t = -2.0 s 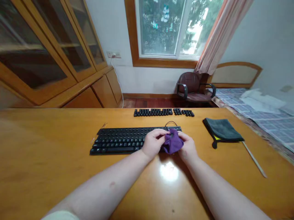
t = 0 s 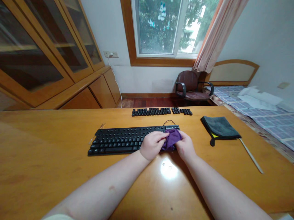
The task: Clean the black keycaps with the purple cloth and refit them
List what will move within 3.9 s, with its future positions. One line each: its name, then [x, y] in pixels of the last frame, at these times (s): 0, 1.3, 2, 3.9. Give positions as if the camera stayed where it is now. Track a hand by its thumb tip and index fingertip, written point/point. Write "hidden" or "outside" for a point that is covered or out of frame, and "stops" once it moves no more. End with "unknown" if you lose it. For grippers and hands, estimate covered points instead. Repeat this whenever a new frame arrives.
left hand: [164, 138]/[170, 135] [168, 137]/[168, 134] [166, 138]/[167, 135] [166, 141]/[165, 140]

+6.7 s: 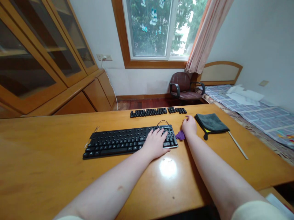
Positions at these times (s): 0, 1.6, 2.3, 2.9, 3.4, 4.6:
purple cloth: [181, 136] [181, 144] [180, 142] [171, 138] [171, 142] [170, 141]
black keycap: hidden [178, 123] [175, 125] [176, 123] [176, 132] hidden
left hand: [170, 150]/[168, 132] [173, 137]/[169, 129] [177, 144]/[176, 142] [164, 132]/[166, 136] [172, 134]/[172, 128] [169, 132]/[167, 130]
right hand: [184, 119]/[185, 117] [179, 124]/[177, 122] [177, 125]/[174, 125] [178, 123]/[176, 122] [174, 135]/[172, 130] [171, 134]/[170, 132]

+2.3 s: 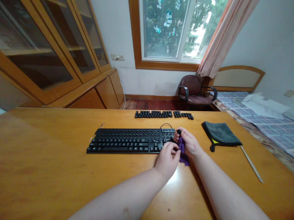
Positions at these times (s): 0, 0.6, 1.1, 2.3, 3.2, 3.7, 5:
purple cloth: [183, 150] [173, 145] [173, 150] stops
black keycap: [179, 131] [181, 129] [179, 139] hidden hidden hidden [172, 137]
left hand: [179, 152]/[179, 149] [167, 137]/[168, 141] [175, 141]/[176, 134] [172, 138]/[170, 136] [170, 140]/[171, 136] [171, 141]/[172, 139] [168, 139]/[169, 135]
right hand: [181, 132]/[178, 131] [183, 130]/[181, 128] [177, 142]/[176, 137] [174, 140]/[173, 138] [175, 136]/[173, 135] stops

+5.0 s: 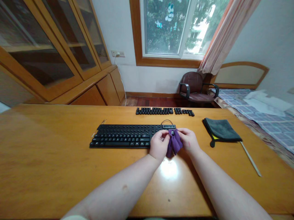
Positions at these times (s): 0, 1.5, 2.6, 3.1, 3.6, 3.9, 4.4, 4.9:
purple cloth: [174, 144] [173, 143] [177, 142] [180, 147] [183, 152] stops
right hand: [175, 132]/[174, 131] [173, 136]/[173, 131] [181, 129]/[180, 130] unknown

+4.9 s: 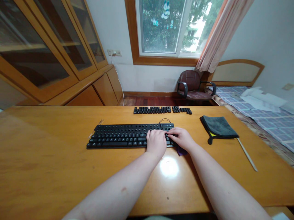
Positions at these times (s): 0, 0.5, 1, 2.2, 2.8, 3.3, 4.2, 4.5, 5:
purple cloth: [181, 151] [180, 151] [180, 151] [188, 127] [188, 137] [179, 142] [168, 137] [167, 141] [170, 141]
black keycap: hidden hidden hidden [188, 112] [183, 121] [181, 125] [176, 131] [174, 131] [171, 131]
left hand: [164, 136]/[167, 133] [166, 136]/[168, 133] [166, 136]/[167, 136] [165, 137]/[167, 133] [165, 136]/[167, 132] [179, 144]/[176, 128] [165, 131]/[166, 130] [166, 134]/[167, 133] [170, 131]/[169, 127]
right hand: [169, 135]/[166, 135] [169, 134]/[168, 134] [168, 135]/[169, 136] [188, 115]/[189, 112] [183, 122]/[185, 121] [182, 127]/[182, 125] [176, 134]/[177, 131] [175, 135]/[173, 131] [178, 129]/[174, 123]

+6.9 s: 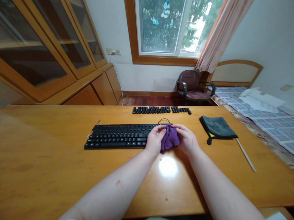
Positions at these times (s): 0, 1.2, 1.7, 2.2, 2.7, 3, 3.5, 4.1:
left hand: [166, 129]/[165, 126] [164, 129]/[165, 128] [166, 132]/[169, 128] [167, 133]/[169, 129] [167, 133]/[168, 129] [165, 132]/[167, 129] [165, 132]/[167, 129] [164, 137]/[166, 137]
right hand: [176, 129]/[173, 127] [169, 134]/[169, 128] [170, 134]/[170, 128] [171, 134]/[170, 129] [171, 134]/[170, 130] [172, 132]/[171, 130] [170, 132]/[169, 129] [171, 131]/[171, 133]

